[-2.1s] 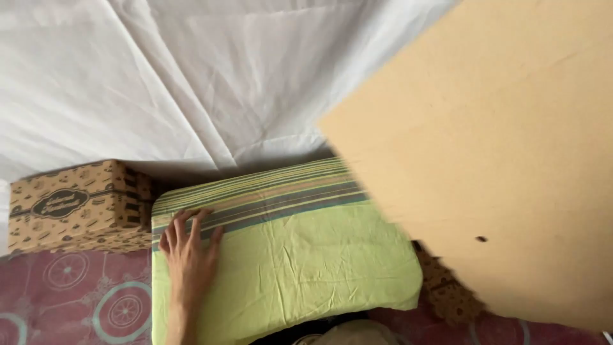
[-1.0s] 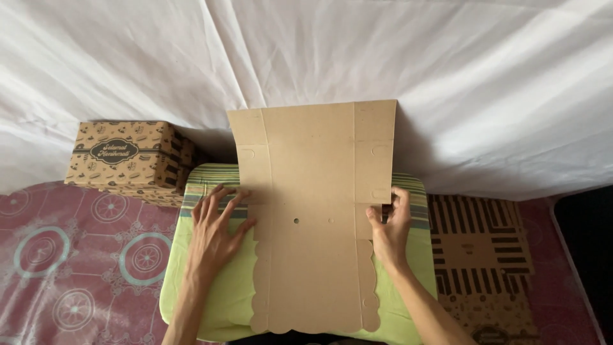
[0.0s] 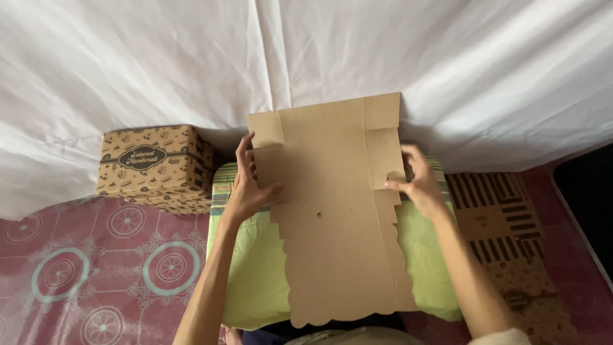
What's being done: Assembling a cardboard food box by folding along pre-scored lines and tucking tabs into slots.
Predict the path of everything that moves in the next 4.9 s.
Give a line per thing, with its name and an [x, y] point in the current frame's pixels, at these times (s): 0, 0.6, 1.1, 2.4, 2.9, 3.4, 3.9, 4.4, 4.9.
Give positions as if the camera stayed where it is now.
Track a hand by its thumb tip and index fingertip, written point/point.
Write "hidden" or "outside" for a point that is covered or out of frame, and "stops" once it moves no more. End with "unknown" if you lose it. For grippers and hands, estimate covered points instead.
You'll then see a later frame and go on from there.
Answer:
brown cardboard box blank: [334, 206] [329, 200] [328, 192] [330, 190] [329, 196] [329, 199] [316, 237] stops
left hand: [282, 184]/[252, 132] [272, 165]/[242, 131] [268, 152]/[249, 129] [266, 179]/[250, 137] [279, 195]/[257, 142] [268, 185]/[257, 141] [329, 199]/[324, 160] [355, 186]/[354, 156] [318, 176]/[336, 158]
right hand: [388, 185]/[399, 150] [382, 183]/[394, 159] [384, 160]/[395, 148] [380, 168]/[390, 141] [377, 174]/[387, 145] [385, 167]/[399, 131] [373, 180]/[384, 142] [369, 175]/[372, 144] [318, 186]/[336, 152]

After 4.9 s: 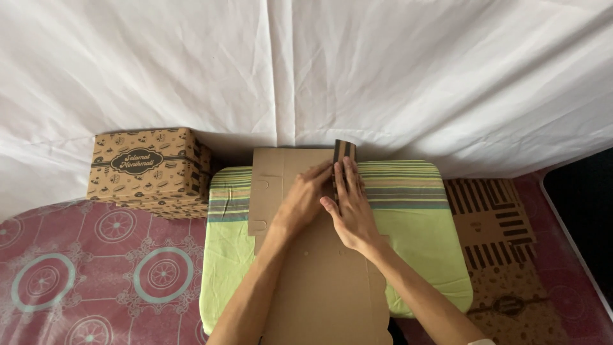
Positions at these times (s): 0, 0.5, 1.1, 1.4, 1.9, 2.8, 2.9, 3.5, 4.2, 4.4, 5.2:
brown cardboard box blank: [321, 249] [319, 247] [322, 246] [321, 245] [328, 244] [329, 242] [327, 241] [324, 242] [336, 250] [337, 249] [342, 252]
left hand: [319, 188]/[337, 170] [331, 176]/[338, 155] [342, 187]/[346, 160] [341, 186]/[347, 161] [362, 201]/[349, 160] [365, 202]/[353, 160] [365, 203]/[353, 160] [364, 204]/[352, 161] [283, 186]/[261, 161] [290, 199]/[266, 167] [297, 179]/[304, 153]
right hand: [321, 198]/[337, 164] [325, 207]/[331, 175] [381, 223]/[382, 204] [371, 247]/[383, 229] [383, 258]/[396, 216] [364, 273]/[386, 221] [356, 274]/[374, 221] [341, 271]/[350, 230] [346, 198]/[348, 157] [365, 178]/[361, 166] [369, 182]/[363, 165]

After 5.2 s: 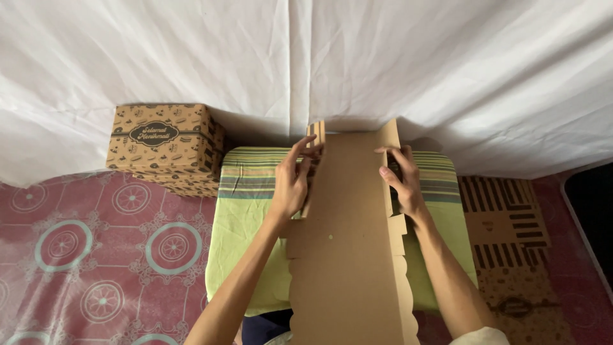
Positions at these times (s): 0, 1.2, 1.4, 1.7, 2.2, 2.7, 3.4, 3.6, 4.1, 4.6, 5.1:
brown cardboard box blank: [347, 235] [348, 230] [347, 232] [346, 236] [349, 237] [346, 235] [347, 235] [346, 239] [342, 244] stops
left hand: [308, 159]/[317, 134] [332, 166]/[328, 130] [288, 170]/[303, 139] [305, 159]/[295, 140] [292, 169]/[314, 150] [291, 169]/[305, 144] [303, 157]/[298, 128] [288, 160]/[287, 121] [319, 178]/[328, 132] [315, 168]/[328, 155] [340, 206]/[341, 172]
right hand: [379, 169]/[375, 152] [390, 161]/[392, 139] [401, 159]/[400, 152] [399, 161]/[400, 152] [393, 167]/[389, 153] [393, 160]/[387, 163] [395, 161]/[399, 127] [402, 166]/[407, 143] [397, 177]/[398, 159] [362, 177]/[366, 149] [362, 204]/[359, 177]

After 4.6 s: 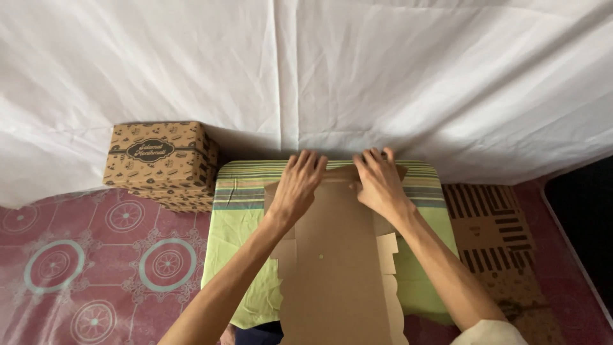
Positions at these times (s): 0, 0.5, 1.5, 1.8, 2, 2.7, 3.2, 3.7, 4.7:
left hand: [307, 178]/[319, 165] [332, 214]/[332, 181] [299, 172]/[294, 157] [295, 177]/[300, 177] [298, 179]/[296, 180] [302, 182]/[319, 172] [300, 183]/[275, 167] [307, 181]/[301, 159] [380, 185]/[383, 165]
right hand: [353, 186]/[356, 159] [354, 211]/[349, 185] [377, 185]/[378, 159] [380, 187]/[378, 181] [378, 189]/[380, 187] [377, 190]/[379, 168] [379, 188]/[397, 166] [374, 192]/[380, 171] [386, 182]/[390, 165]

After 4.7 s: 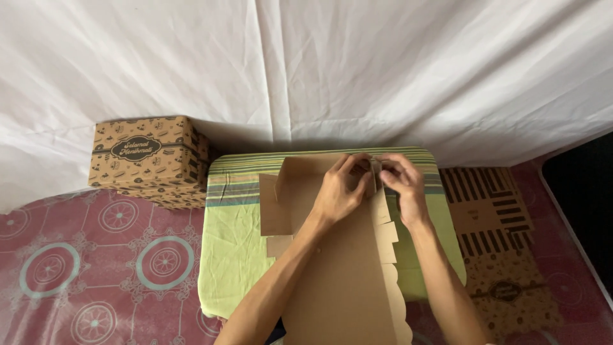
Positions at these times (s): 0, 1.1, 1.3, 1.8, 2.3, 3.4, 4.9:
left hand: [371, 177]/[373, 157] [363, 171]/[368, 156] [366, 172]/[370, 156] [366, 172]/[372, 155] [376, 181]/[375, 167] [375, 175]/[376, 173] [365, 170]/[368, 182]
right hand: [378, 173]/[381, 155] [370, 173]/[380, 157] [368, 172]/[377, 157] [372, 173]/[377, 159] [375, 175]/[376, 167] [377, 175]/[373, 157] [363, 173]/[376, 175]

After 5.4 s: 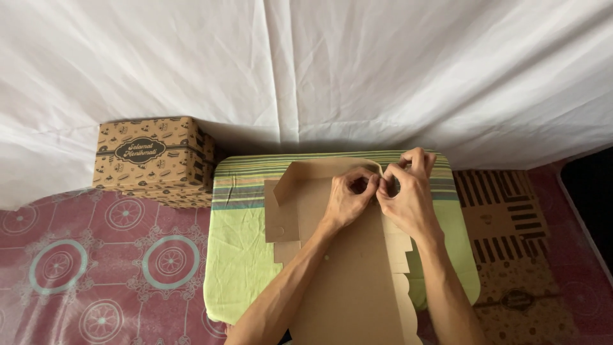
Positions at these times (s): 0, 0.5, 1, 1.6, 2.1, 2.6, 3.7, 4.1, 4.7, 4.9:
left hand: [376, 175]/[378, 183] [375, 179]/[376, 189] [373, 178]/[373, 186] [370, 180]/[369, 189] [378, 186]/[374, 191] [284, 198]/[288, 185] [276, 192]/[278, 175] [296, 187]/[292, 176] stops
right hand: [382, 185]/[394, 189] [383, 179]/[397, 186] [385, 176]/[396, 181] [389, 177]/[385, 157] [386, 180]/[384, 155] [366, 178]/[356, 155] [307, 190]/[293, 173] [304, 188]/[300, 174] [302, 187]/[304, 182] [305, 185]/[305, 182]

